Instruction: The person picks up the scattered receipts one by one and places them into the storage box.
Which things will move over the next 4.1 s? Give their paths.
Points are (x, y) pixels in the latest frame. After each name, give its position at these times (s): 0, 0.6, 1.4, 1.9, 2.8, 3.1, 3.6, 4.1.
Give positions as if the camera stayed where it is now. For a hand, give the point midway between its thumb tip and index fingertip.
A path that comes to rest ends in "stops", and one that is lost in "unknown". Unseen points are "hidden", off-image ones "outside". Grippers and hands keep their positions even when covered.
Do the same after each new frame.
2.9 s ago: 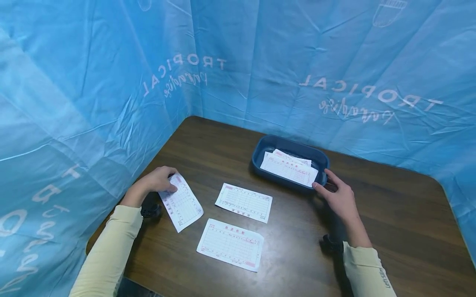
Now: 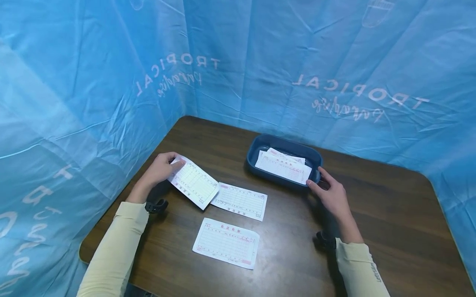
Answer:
white paper receipt: (193, 182) (200, 175) (206, 168) (211, 166) (219, 164) (223, 163) (228, 161) (233, 159)
left hand: (183, 161) (187, 155) (191, 148) (196, 147) (205, 146) (209, 145) (214, 143) (219, 139)

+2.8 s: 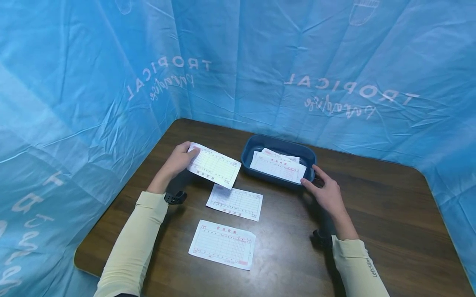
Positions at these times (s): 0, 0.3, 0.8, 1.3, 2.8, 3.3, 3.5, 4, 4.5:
white paper receipt: (213, 166) (217, 164) (222, 162) (227, 160) (248, 152) (253, 151) (257, 151) (264, 154) (269, 155)
left hand: (199, 148) (203, 147) (208, 144) (213, 141) (233, 134) (238, 136) (242, 136) (249, 137) (254, 138)

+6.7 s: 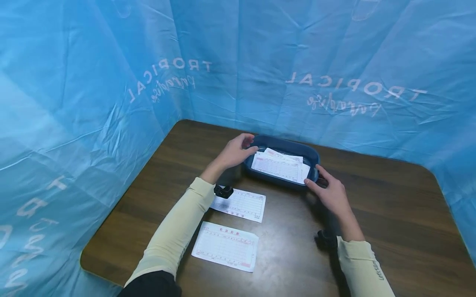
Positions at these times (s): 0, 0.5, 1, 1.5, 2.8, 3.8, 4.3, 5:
white paper receipt: (239, 204) (239, 204) (239, 204) (239, 204) (237, 202) (237, 199) (235, 196) (237, 191)
left hand: (257, 142) (241, 153) (230, 166) (225, 179) (224, 194) (224, 186) (222, 183) (224, 179)

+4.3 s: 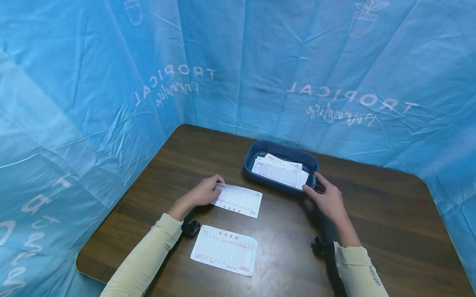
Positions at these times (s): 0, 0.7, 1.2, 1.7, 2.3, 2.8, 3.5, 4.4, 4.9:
white paper receipt: (236, 200) (238, 195) (241, 190) (246, 179) (251, 171) (256, 166) (265, 163) (279, 166) (281, 167)
left hand: (223, 186) (225, 183) (227, 177) (232, 167) (238, 159) (242, 154) (251, 151) (266, 153) (268, 154)

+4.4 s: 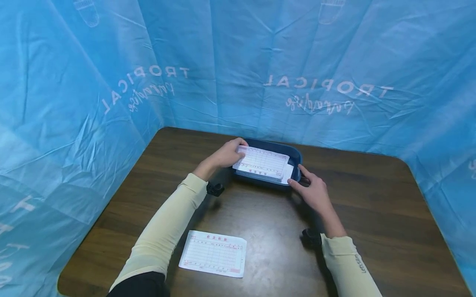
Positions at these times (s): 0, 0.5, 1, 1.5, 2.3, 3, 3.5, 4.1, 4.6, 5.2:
left hand: (247, 151) (250, 152) (251, 154) (251, 155) (240, 154) (231, 159) (226, 169) (220, 182) (218, 191) (210, 200)

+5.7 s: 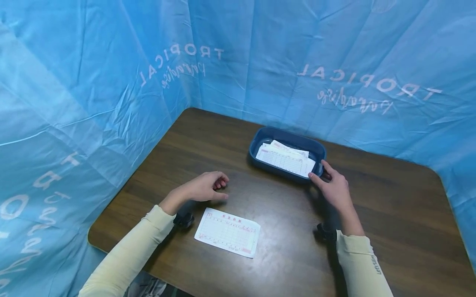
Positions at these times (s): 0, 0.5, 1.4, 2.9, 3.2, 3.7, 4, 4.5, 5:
white receipt with red writing: (228, 233) (228, 233) (228, 233) (227, 233) (227, 232) (228, 231) (226, 228) (227, 228) (234, 219)
left hand: (228, 189) (225, 199) (221, 208) (217, 218) (217, 219) (216, 218) (215, 216) (218, 216) (223, 207)

